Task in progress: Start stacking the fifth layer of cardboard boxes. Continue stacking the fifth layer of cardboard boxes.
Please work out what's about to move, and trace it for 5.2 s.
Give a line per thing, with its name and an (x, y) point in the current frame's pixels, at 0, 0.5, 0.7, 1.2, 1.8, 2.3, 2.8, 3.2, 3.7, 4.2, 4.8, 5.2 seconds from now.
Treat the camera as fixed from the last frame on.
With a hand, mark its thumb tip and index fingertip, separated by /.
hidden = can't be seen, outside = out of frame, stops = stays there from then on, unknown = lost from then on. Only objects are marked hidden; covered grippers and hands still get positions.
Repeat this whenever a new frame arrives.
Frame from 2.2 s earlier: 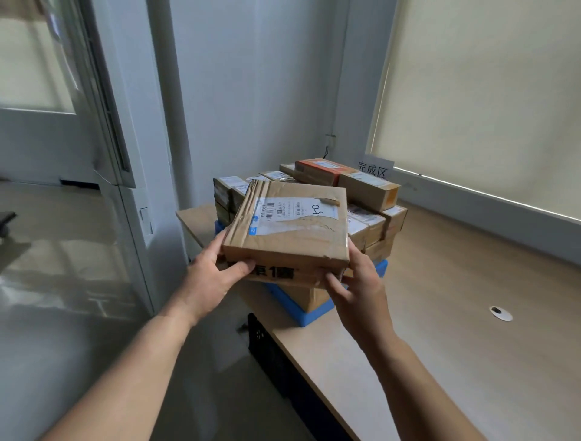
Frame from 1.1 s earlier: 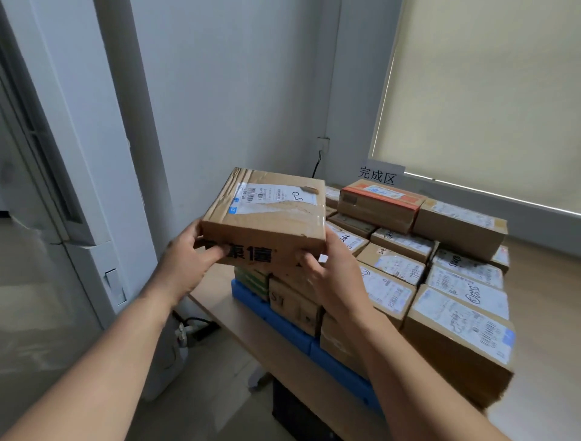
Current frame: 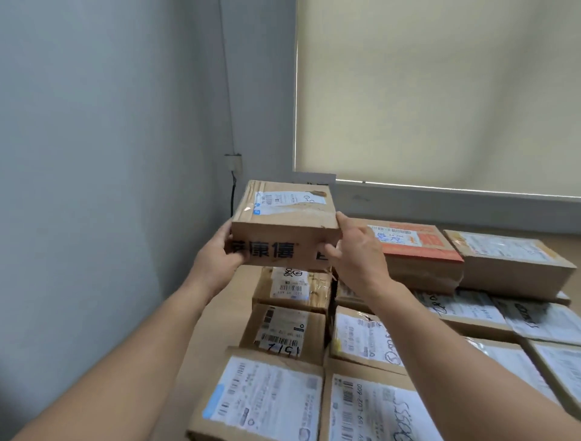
large cardboard box with black Chinese print: (286, 223) (305, 231) (307, 229) (307, 230) (306, 230) (297, 250) (295, 268) (300, 271) (301, 270) (296, 268) (296, 268) hidden
left hand: (249, 252)/(243, 215) (267, 252)/(269, 221) (272, 252)/(272, 225) (277, 246)/(272, 224) (275, 244)/(273, 223) (256, 267)/(258, 241) (252, 289)/(251, 260) (259, 299)/(260, 269) (258, 303)/(259, 268) (293, 323)/(284, 272) outside unknown
right hand: (322, 240)/(333, 207) (331, 240)/(343, 216) (334, 237)/(345, 211) (337, 234)/(348, 209) (334, 237)/(342, 211) (337, 256)/(339, 237) (340, 276)/(340, 256) (333, 298)/(343, 280) (335, 302)/(341, 287) (407, 333)/(413, 300) outside unknown

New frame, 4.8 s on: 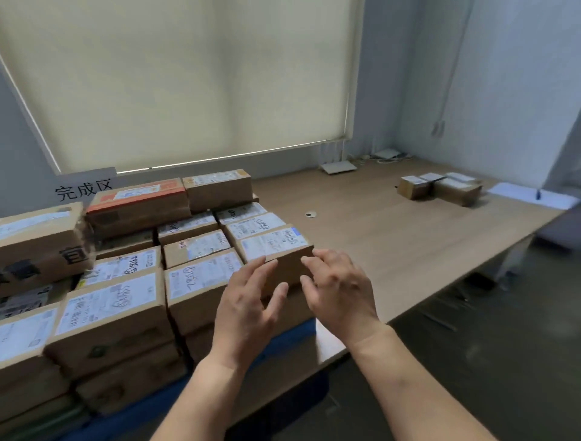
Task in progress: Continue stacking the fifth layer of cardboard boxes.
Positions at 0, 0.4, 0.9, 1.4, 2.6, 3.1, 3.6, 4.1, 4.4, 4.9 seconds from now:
left hand: (285, 285)/(276, 261) (407, 287)/(390, 261) (470, 234)/(454, 213) (463, 203)/(452, 186) (443, 180)/(430, 174) (423, 175)/(410, 176) (417, 186)/(405, 181) (430, 186)/(420, 175) (441, 187)/(428, 174) (447, 189)/(431, 174)
right hand: (306, 284)/(307, 270) (416, 295)/(423, 268) (479, 244)/(486, 223) (473, 207)/(477, 195) (456, 177)/(451, 173) (432, 176)/(433, 178) (429, 183)/(425, 182) (437, 186)/(431, 176) (448, 185)/(438, 175) (448, 188)/(435, 174)

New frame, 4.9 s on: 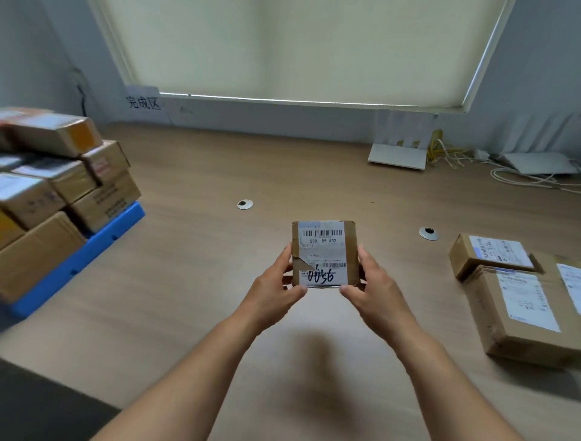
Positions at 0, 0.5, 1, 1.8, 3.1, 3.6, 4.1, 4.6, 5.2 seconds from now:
small cardboard box marked 9500: (324, 255) (199, 237) outside outside outside outside stops
left hand: (304, 285)/(299, 236) (155, 268)/(148, 228) outside outside outside outside outside outside outside/(12, 282)
right hand: (341, 286)/(352, 241) (198, 266)/(208, 218) outside outside outside outside outside outside (31, 362)/(59, 341)

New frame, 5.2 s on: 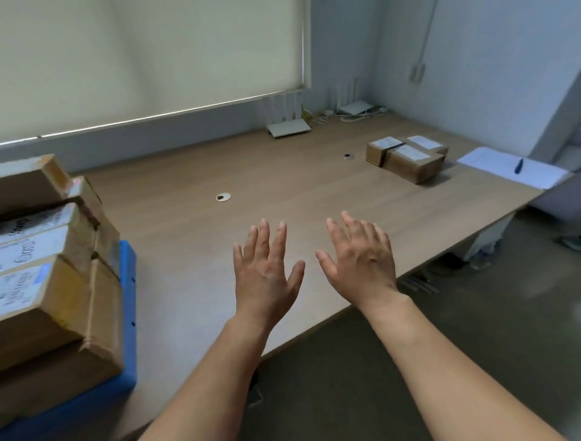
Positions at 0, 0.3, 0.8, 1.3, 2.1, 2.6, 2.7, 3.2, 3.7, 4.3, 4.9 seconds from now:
medium creased cardboard box with white label: (413, 163) (413, 163) (413, 163) (413, 163) (412, 168) (414, 167) (412, 166) (394, 161) (360, 172) (290, 207) (125, 205)
left hand: (300, 255)/(280, 216) (379, 242)/(362, 205) (431, 195)/(416, 171) (433, 165)/(417, 149) (428, 163)/(408, 163) (434, 168)/(415, 160) (435, 167)/(414, 157) (423, 165)/(400, 153) (393, 184)/(366, 171) (325, 231)/(293, 229) (124, 232)/(76, 234)
right hand: (323, 256)/(336, 225) (394, 246)/(413, 219) (441, 201)/(451, 183) (443, 173)/(449, 159) (441, 153)/(442, 154) (445, 164)/(439, 156) (443, 163)/(436, 154) (428, 160)/(418, 147) (400, 175)/(385, 156) (344, 225)/(319, 184) (188, 220)/(161, 180)

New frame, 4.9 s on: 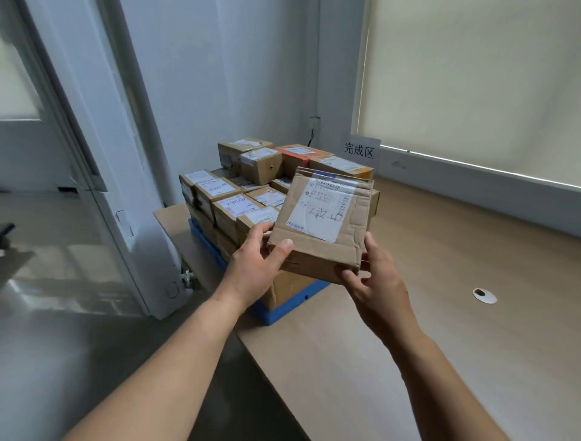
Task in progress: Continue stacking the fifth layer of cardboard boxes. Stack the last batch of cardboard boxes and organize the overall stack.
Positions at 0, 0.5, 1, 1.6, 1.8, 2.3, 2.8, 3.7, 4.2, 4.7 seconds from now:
medium creased cardboard box with white label: (322, 224) (285, 179) (268, 173) (272, 176) stops
left hand: (288, 237)/(277, 218) (256, 172)/(254, 169) (242, 162)/(245, 163) (246, 163)/(250, 160) (246, 165)/(249, 161) (241, 160)/(243, 148) (302, 233)/(312, 214) outside unknown
right hand: (339, 267)/(357, 226) (298, 202)/(309, 177) (269, 191)/(279, 178) (267, 187)/(278, 175) (266, 189)/(274, 175) (274, 180)/(285, 168) (326, 253)/(336, 232) outside unknown

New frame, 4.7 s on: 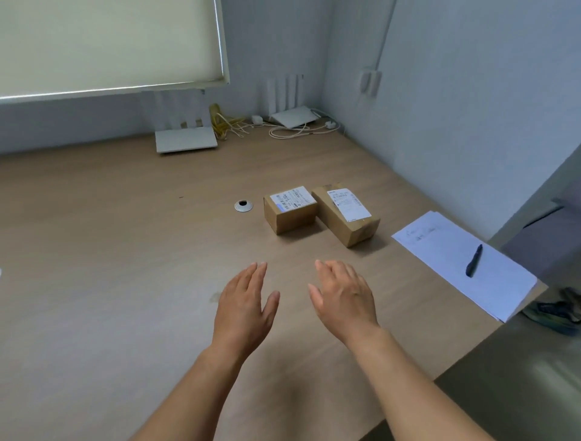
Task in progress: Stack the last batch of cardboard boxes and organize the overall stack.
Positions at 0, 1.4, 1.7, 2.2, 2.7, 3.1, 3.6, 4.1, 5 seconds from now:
small cardboard box with blue-tabbed barcode label: (290, 209) (293, 208) (283, 215) (235, 260) (76, 392) outside hidden hidden hidden
left hand: (276, 286)/(262, 254) (281, 220)/(276, 202) (275, 234)/(263, 211) (236, 296)/(207, 268) outside unknown
right hand: (313, 302)/(319, 276) (309, 210)/(310, 195) (298, 228)/(299, 197) (260, 269)/(248, 228) (131, 383)/(103, 323) outside unknown

